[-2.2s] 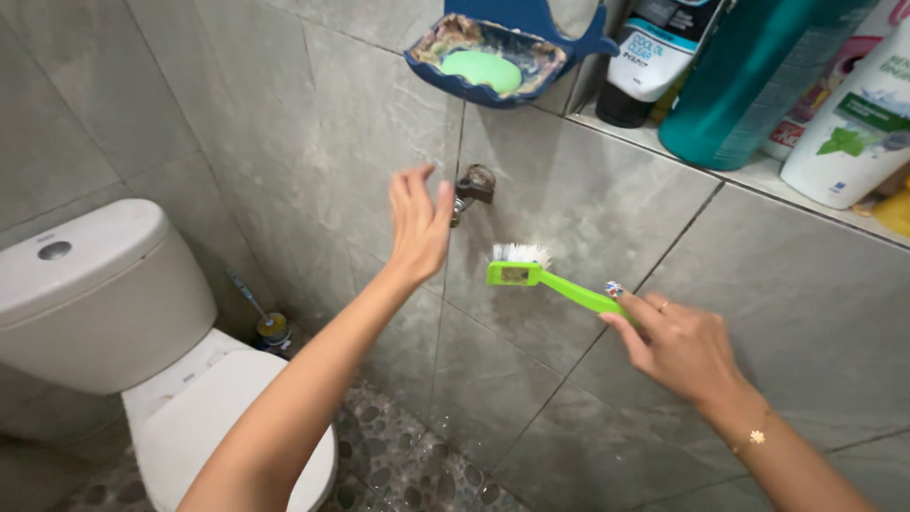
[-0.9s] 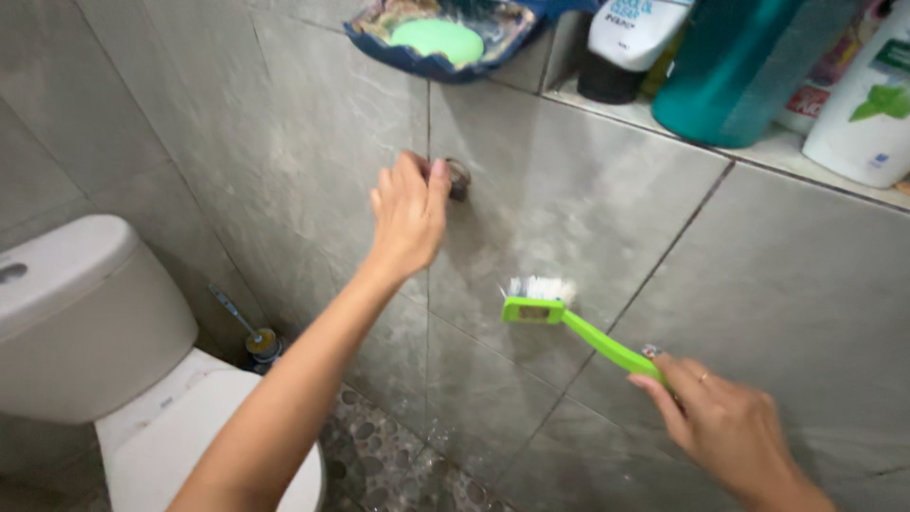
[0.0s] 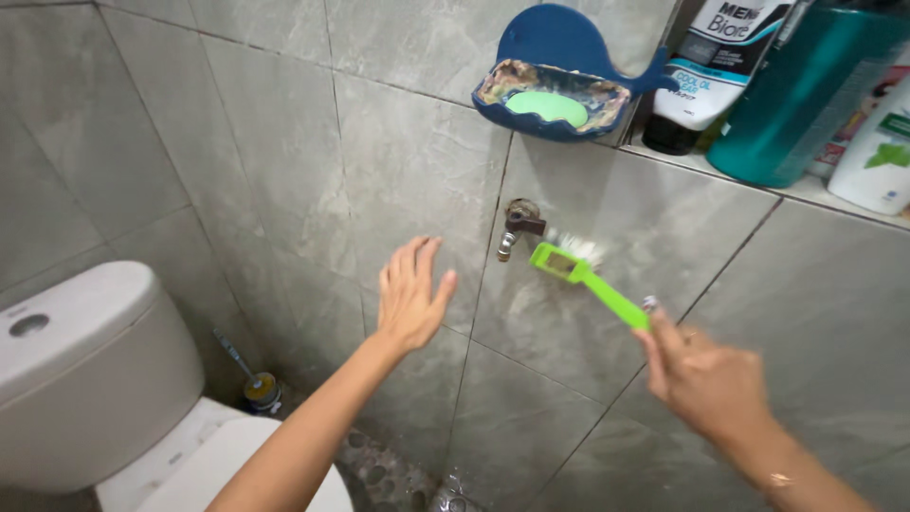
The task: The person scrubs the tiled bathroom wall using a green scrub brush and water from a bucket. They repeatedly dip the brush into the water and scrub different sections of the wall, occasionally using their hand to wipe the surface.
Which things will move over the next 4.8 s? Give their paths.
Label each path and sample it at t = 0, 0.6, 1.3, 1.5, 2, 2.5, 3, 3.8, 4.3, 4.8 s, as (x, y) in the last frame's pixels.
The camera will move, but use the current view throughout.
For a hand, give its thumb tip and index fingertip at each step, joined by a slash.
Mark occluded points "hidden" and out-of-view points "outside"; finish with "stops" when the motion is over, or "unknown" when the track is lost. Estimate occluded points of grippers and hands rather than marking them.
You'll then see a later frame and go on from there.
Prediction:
green scrub brush: (594, 282) (606, 268) (603, 273) (538, 301) (559, 316) (575, 306) (552, 296) (479, 382) (473, 380) (465, 362)
left hand: (453, 278)/(436, 242) (426, 336)/(417, 291) (445, 376)/(436, 337) (443, 378)/(432, 339) (445, 394)/(431, 355) (435, 402)/(420, 364) (421, 404)/(405, 367) (411, 431)/(394, 399) (401, 456)/(387, 425) (400, 437)/(383, 407)
right hand: (642, 342)/(649, 314) (621, 332)/(635, 312) (609, 312)/(629, 323) (582, 324)/(602, 328) (575, 352)/(594, 362) (585, 351)/(598, 351) (562, 337)/(580, 337) (504, 393)/(516, 380) (499, 390)/(511, 381) (493, 379)/(505, 365)

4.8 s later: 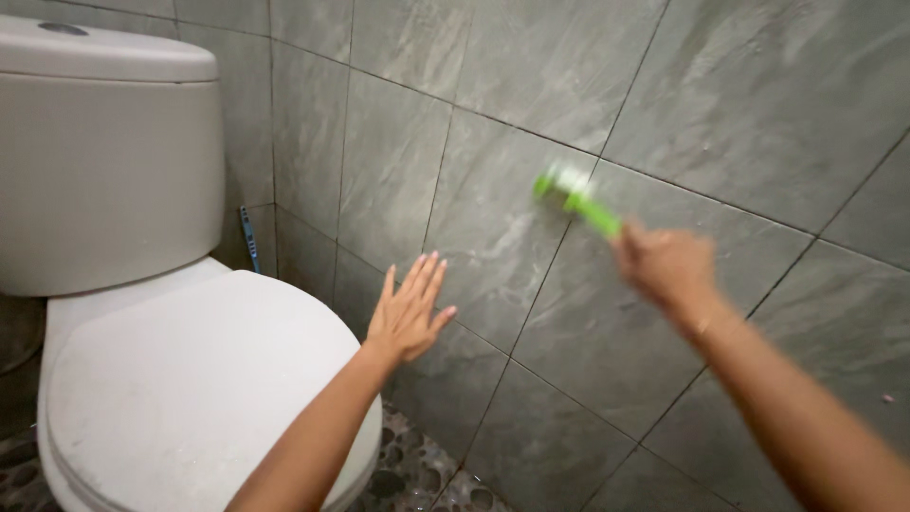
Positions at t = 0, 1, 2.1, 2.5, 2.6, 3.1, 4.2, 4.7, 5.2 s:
green scrub brush: (582, 206) (631, 174) (865, 167) outside (797, 253) (827, 238) outside outside outside
left hand: (454, 307)/(441, 260) (465, 234)/(450, 182) (598, 240)/(588, 184) (649, 247)/(651, 180) (648, 248)/(650, 182) (653, 254)/(662, 188) (675, 257)/(693, 189) (673, 257)/(689, 190) (670, 253)/(681, 186)
right hand: (620, 229)/(641, 216) (673, 212)/(698, 222) (856, 246)/(875, 255) outside (871, 302)/(898, 308) (871, 319)/(894, 319) outside outside outside

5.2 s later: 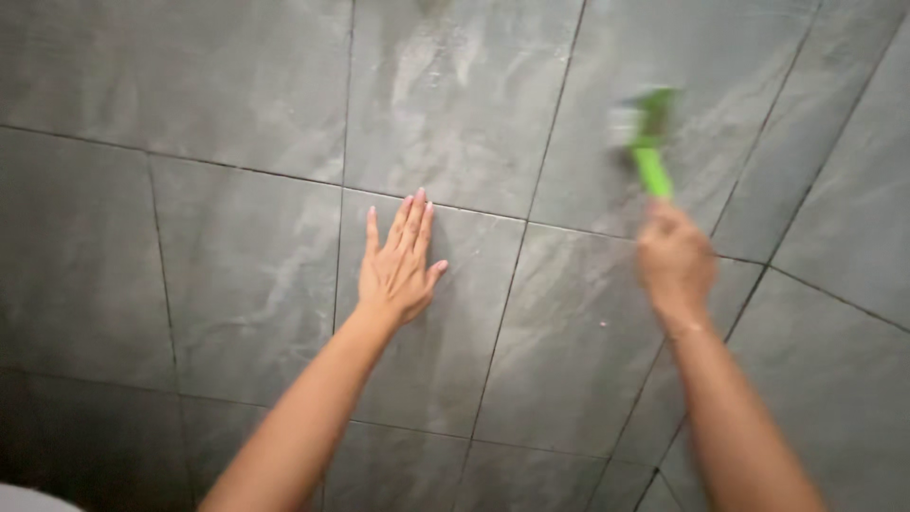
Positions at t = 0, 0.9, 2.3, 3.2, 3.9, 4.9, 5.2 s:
green scrub brush: (648, 158) (540, 233) (608, 368) (650, 367) (625, 330) (545, 315) (528, 335)
left hand: (445, 263)/(426, 203) (448, 274)/(419, 206) (448, 297)/(421, 206) (451, 298)/(419, 209) (451, 302)/(420, 214) (442, 311)/(419, 215) (438, 312)/(420, 216)
right hand: (643, 203)/(641, 224) (572, 284)/(582, 298) (611, 403)/(622, 422) (642, 414)/(643, 429) (621, 376)/(619, 388) (545, 368)/(543, 384) (531, 373)/(528, 384)

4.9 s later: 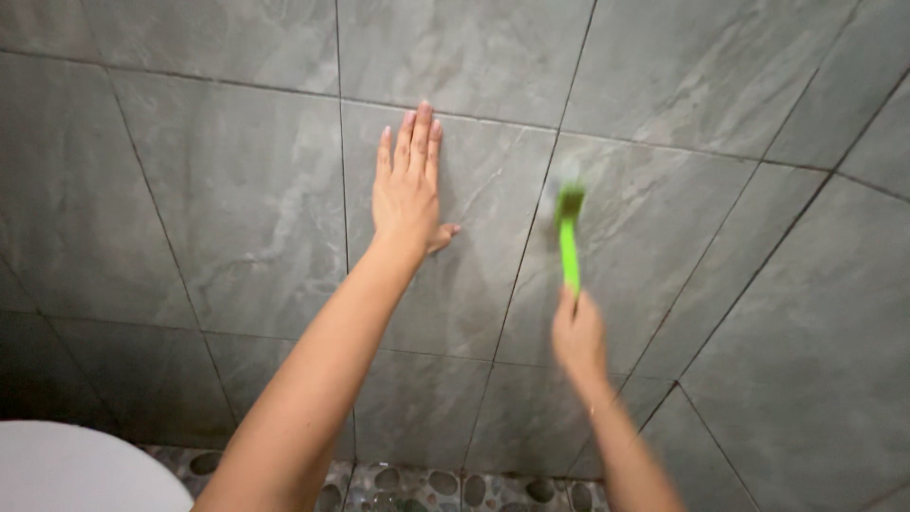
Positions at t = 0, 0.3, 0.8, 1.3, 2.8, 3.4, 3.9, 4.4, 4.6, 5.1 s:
green scrub brush: (567, 238) (547, 259) (543, 246) (537, 198) (655, 196) (705, 206) (771, 185) (813, 190) (714, 314) (736, 287)
left hand: (456, 232)/(431, 122) (453, 234)/(432, 124) (449, 234)/(430, 123) (438, 235)/(431, 123) (459, 250)/(463, 143) (461, 251)/(468, 150) (456, 252)/(471, 148) (458, 252)/(472, 148) (456, 255)/(472, 152) (464, 260)/(477, 156)
right hand: (564, 293)/(560, 308) (549, 298)/(545, 308) (544, 293)/(540, 305) (536, 265)/(534, 279) (630, 274)/(618, 293) (682, 274)/(664, 292) (734, 265)/(711, 286) (779, 263)/(752, 292) (704, 343)/(705, 363) (689, 344)/(724, 335)

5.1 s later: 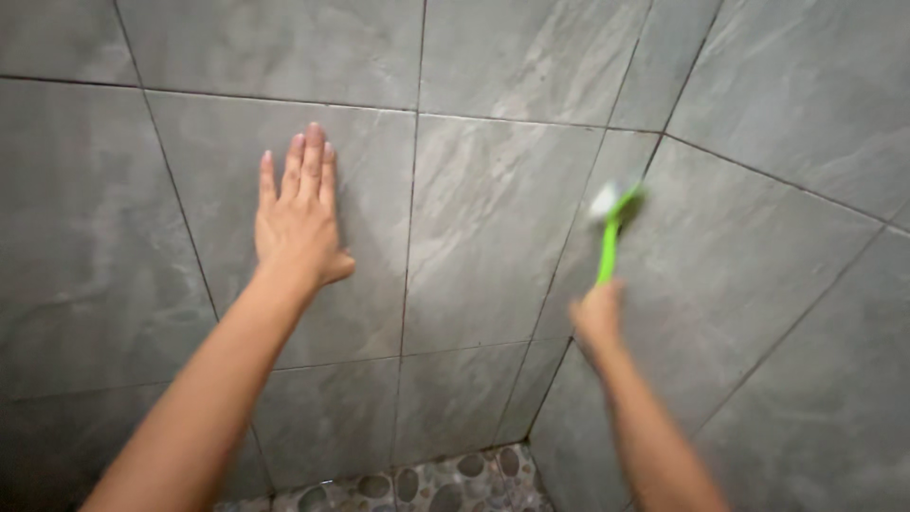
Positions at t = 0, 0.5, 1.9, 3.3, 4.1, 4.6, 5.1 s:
green scrub brush: (611, 232) (634, 184) (569, 193) (327, 236) (330, 182) (313, 214) (313, 203)
left hand: (335, 257)/(323, 142) (340, 255)/(328, 140) (339, 267)/(326, 151) (326, 303)/(329, 315) (319, 273)/(326, 292) (312, 300)/(323, 318) (310, 284)/(319, 301)
right hand: (582, 291)/(608, 277) (598, 263)/(626, 248) (543, 283)/(573, 259) (375, 380)/(430, 311) (447, 288)/(486, 230) (411, 230)/(446, 141) (423, 198)/(453, 122)

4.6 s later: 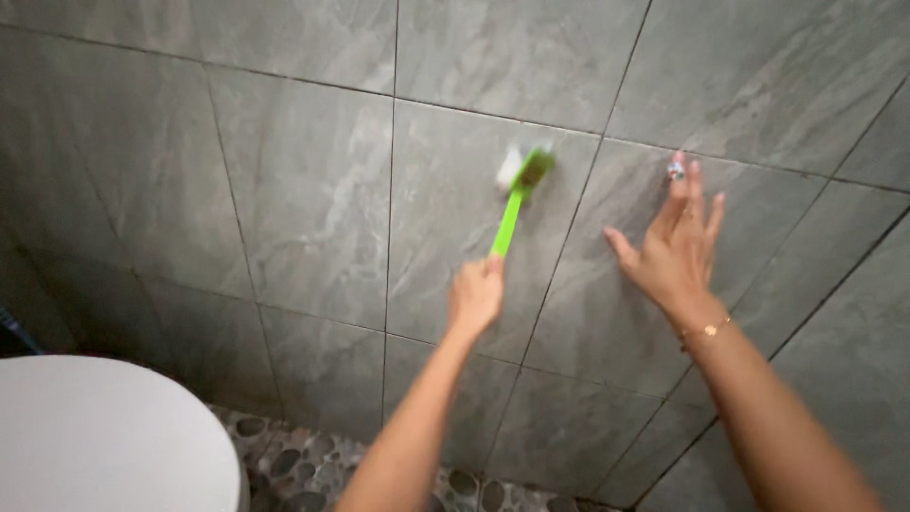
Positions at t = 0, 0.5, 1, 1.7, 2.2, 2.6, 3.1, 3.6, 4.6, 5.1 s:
green scrub brush: (516, 202) (522, 193) (474, 244) (442, 185) (416, 167) (405, 255) (417, 260) (423, 277) (435, 307) (449, 296)
left hand: (493, 270)/(491, 289) (498, 256)/(496, 274) (463, 301)/(465, 315) (434, 258)/(441, 283) (412, 240)/(420, 264) (410, 299)/(416, 318) (423, 302)/(431, 325) (426, 314)/(430, 333) (430, 336)/(433, 351) (443, 326)/(443, 338)
right hand: (608, 235)/(679, 164) (628, 211)/(688, 150) (633, 218)/(697, 150) (633, 233)/(686, 151) (526, 300)/(526, 238) (496, 328)/(497, 267) (488, 322)/(490, 261) (510, 308)/(508, 250) (539, 286)/(547, 225) (536, 283)/(549, 222)

